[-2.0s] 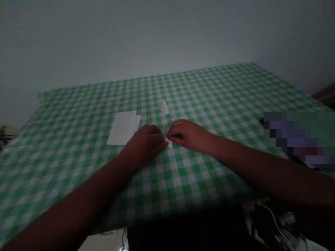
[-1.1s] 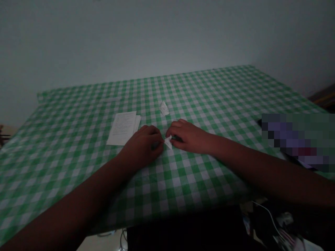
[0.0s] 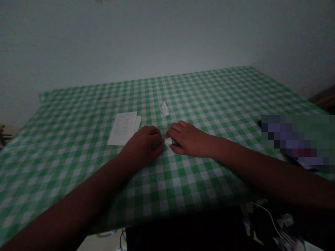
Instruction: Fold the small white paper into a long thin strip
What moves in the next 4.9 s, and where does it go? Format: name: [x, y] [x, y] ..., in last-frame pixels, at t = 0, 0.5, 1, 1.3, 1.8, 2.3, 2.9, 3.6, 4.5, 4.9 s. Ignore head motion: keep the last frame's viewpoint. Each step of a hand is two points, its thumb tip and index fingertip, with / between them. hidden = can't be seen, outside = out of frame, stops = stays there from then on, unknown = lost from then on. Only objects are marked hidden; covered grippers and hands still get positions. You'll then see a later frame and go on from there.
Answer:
left hand: [162, 146]/[165, 146] [168, 147]/[165, 144] [168, 148]/[165, 144] [168, 148]/[165, 144] [168, 147]/[165, 144] [168, 148]/[165, 144] [167, 148]/[165, 144] [166, 148]/[164, 143] stops
right hand: [171, 148]/[168, 138] [171, 140]/[170, 142] [173, 141]/[174, 140] [177, 134]/[178, 134] [173, 140]/[172, 138] [175, 136]/[175, 136] [175, 139]/[173, 139] [175, 138]/[173, 138] [174, 143]/[174, 143] [175, 141]/[176, 141]

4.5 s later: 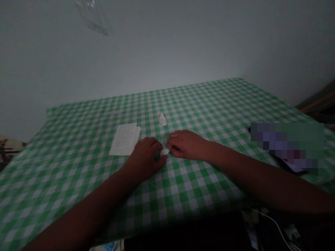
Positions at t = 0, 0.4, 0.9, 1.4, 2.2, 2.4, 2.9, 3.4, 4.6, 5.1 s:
small folded white paper: [165, 152] [165, 152] [163, 149] [163, 146] [163, 145] [163, 146] [165, 149] [166, 151] [164, 150] [166, 148]
left hand: [165, 157]/[163, 152] [163, 156]/[163, 152] [161, 154]/[165, 148] [162, 151]/[163, 147] [164, 151]/[165, 146] [164, 151]/[165, 147] [163, 152]/[168, 146] [161, 152]/[166, 148] [164, 153]/[167, 150] [161, 154]/[167, 151]
right hand: [173, 151]/[173, 151] [173, 150]/[174, 149] [175, 142]/[174, 141] [168, 148]/[166, 146] [165, 149]/[163, 146] [165, 149]/[163, 146] [167, 148]/[165, 146] [172, 149]/[167, 151] [168, 153]/[167, 152] [171, 147]/[167, 148]

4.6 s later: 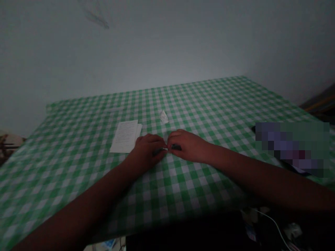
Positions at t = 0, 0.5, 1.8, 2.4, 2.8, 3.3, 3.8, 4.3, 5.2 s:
left hand: [165, 152]/[168, 149] [162, 153]/[168, 150] [156, 163]/[169, 161] [159, 163]/[171, 161] [159, 163]/[169, 162] [158, 163]/[170, 161] [159, 161]/[169, 156] stops
right hand: [170, 152]/[168, 151] [172, 146]/[168, 147] [169, 151]/[164, 145] [171, 147]/[165, 145] [173, 146]/[165, 144] [173, 144]/[165, 144] [175, 148]/[170, 145] [173, 146]/[171, 145] [175, 142]/[172, 143]

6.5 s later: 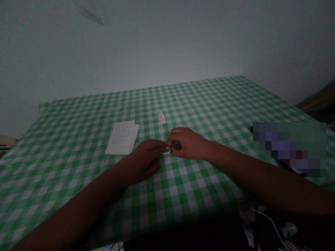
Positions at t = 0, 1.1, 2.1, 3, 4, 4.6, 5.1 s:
left hand: [156, 163]/[170, 154] [156, 163]/[170, 154] [156, 163]/[171, 154] [156, 163]/[171, 155] [158, 165]/[171, 159] [162, 159]/[164, 152] [163, 155]/[163, 153]

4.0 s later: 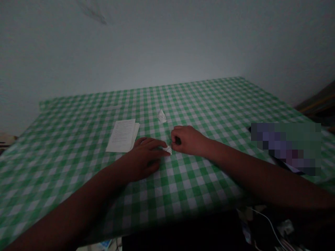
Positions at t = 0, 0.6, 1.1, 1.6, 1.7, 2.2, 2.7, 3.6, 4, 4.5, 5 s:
small folded white paper: [167, 150] [165, 151] [164, 148] [162, 148] [162, 147] [160, 143] [160, 137] [163, 141] [161, 147] [163, 144] [163, 143]
left hand: [157, 162]/[171, 156] [162, 156]/[164, 149] [163, 152]/[162, 150] [162, 150]/[163, 151] [161, 150]/[163, 151] [156, 142]/[155, 144] [149, 137]/[151, 138] [157, 147]/[156, 144] [157, 151]/[159, 146] [157, 149]/[157, 144] [159, 148]/[157, 140]
right hand: [173, 145]/[175, 143] [168, 151]/[167, 146] [166, 149]/[165, 148] [165, 148]/[164, 150] [165, 148]/[164, 150] [167, 141]/[168, 142] [169, 136]/[172, 136] [167, 148]/[164, 136] [166, 150]/[162, 149] [165, 148]/[164, 141] [165, 145]/[165, 140]

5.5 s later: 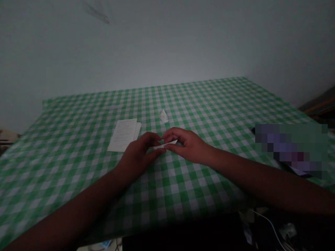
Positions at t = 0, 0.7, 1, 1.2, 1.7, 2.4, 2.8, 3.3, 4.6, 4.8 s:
left hand: [164, 150]/[160, 142] [160, 143]/[158, 142] [160, 146]/[161, 143] [159, 148]/[163, 147] [162, 154]/[163, 155] [162, 153]/[165, 148] [162, 153]/[164, 148] [162, 153]/[165, 148] [163, 156]/[167, 154] [163, 156]/[169, 152]
right hand: [166, 147]/[163, 141] [168, 141]/[169, 139] [169, 142]/[166, 144] [169, 144]/[164, 147] [168, 151]/[166, 147] [166, 149]/[165, 143] [166, 152]/[166, 143] [168, 143]/[167, 142] [172, 141]/[171, 141] [172, 144]/[170, 140]

